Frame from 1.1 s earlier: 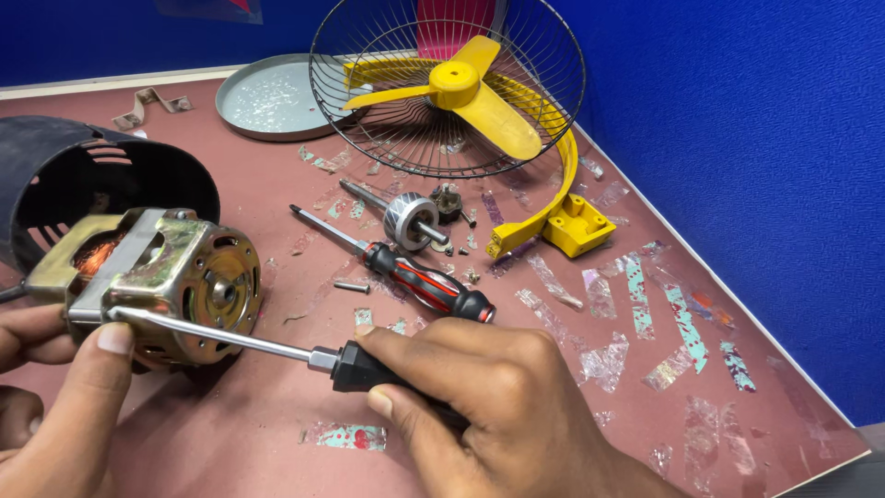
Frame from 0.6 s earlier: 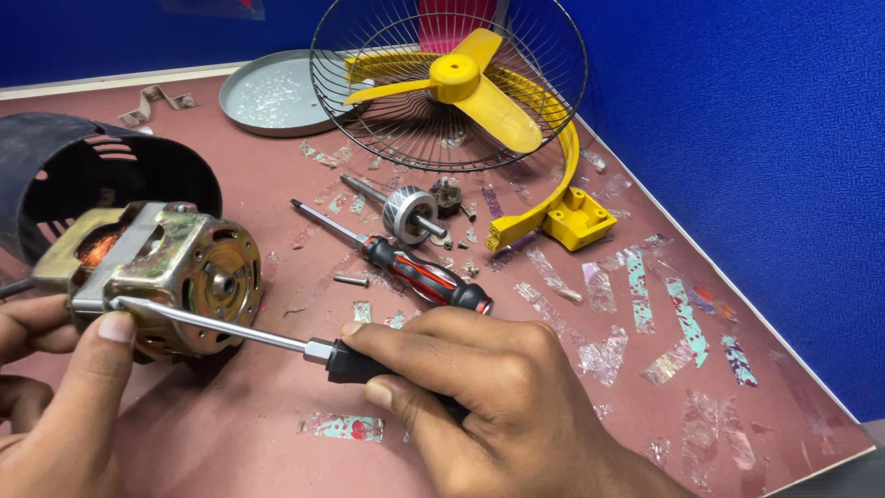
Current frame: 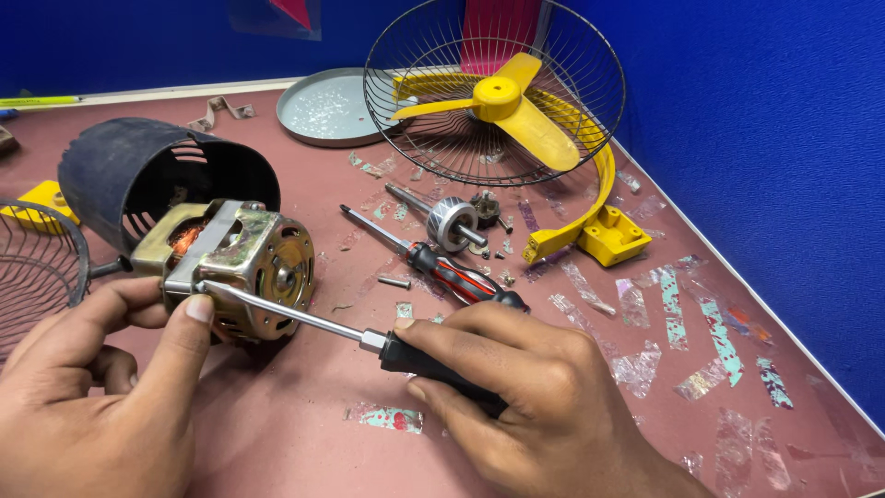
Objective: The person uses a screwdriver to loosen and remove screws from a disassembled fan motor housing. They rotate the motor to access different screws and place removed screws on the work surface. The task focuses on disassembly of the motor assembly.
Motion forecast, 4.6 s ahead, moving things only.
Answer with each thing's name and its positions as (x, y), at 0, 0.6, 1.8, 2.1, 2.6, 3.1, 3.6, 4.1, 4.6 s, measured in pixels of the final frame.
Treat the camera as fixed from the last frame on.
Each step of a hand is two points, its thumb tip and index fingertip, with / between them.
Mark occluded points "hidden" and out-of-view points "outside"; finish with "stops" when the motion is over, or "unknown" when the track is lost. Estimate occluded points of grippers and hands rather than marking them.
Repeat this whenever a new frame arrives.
black-handled flathead screwdriver: (373, 342) (379, 344) (384, 319) (388, 305) (458, 253) (535, 277) (737, 279) (619, 215) (352, 204)
red and black screwdriver: (434, 263) (434, 263) (434, 263) (434, 263) (434, 263) (494, 254) (709, 278) (703, 278) (699, 277)
gray wire fan guard: (21, 284) (21, 284) (21, 284) (21, 284) (21, 284) (21, 284) (21, 284) (21, 284) outside
left hand: (199, 299)/(163, 279) (198, 304)/(154, 274) (197, 308)/(151, 275) (199, 309)/(158, 278) (212, 308)/(165, 273) (208, 312)/(165, 270) (203, 303)/(165, 269) outside outside
right hand: (417, 392)/(407, 332) (423, 394)/(412, 334) (462, 361)/(419, 328) (472, 350)/(419, 324) (478, 316)/(485, 257) (549, 347)/(572, 286) (735, 341)/(767, 301) (613, 281)/(649, 223) (327, 276)/(344, 255)

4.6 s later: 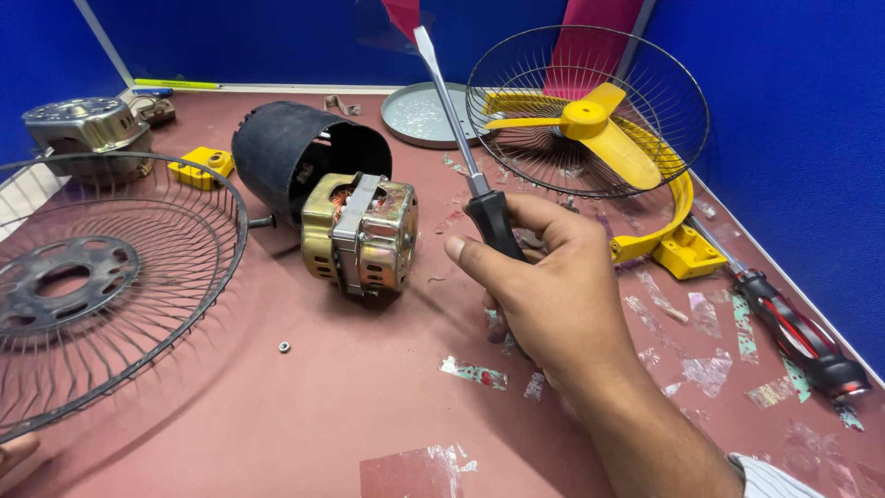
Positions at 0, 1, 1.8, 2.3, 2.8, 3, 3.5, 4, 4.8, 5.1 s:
black-handled flathead screwdriver: (478, 185) (483, 204) (475, 206) (453, 214) (462, 211) (462, 218) (456, 210) (437, 211) (431, 212) (426, 215)
brass-colored fan motor: (359, 232) (359, 232) (359, 232) (359, 232) (345, 234) (327, 245) (334, 239) (382, 223) (378, 223) (373, 221)
black plastic motor cover: (308, 156) (308, 156) (308, 156) (308, 156) (315, 162) (308, 171) (297, 161) (321, 143) (263, 98) (218, 6)
gray wire fan guard: (66, 281) (148, 36) (220, 74) (244, 76) stops
left hand: (101, 314)/(79, 301) (162, 219)/(152, 213) (169, 173)/(151, 161) (371, 263)/(253, 168) (301, 129)/(270, 132) (280, 157)/(289, 167) (280, 203)/(260, 140) (310, 178)/(252, 109) (291, 158)/(264, 113) (239, 93)/(237, 118)
right hand: (451, 241)/(461, 228) (461, 260)/(471, 233) (457, 257)/(468, 237) (475, 279)/(460, 247) (481, 276)/(470, 240) (467, 273)/(468, 235) (443, 264)/(446, 243) (394, 283)/(421, 241) stops

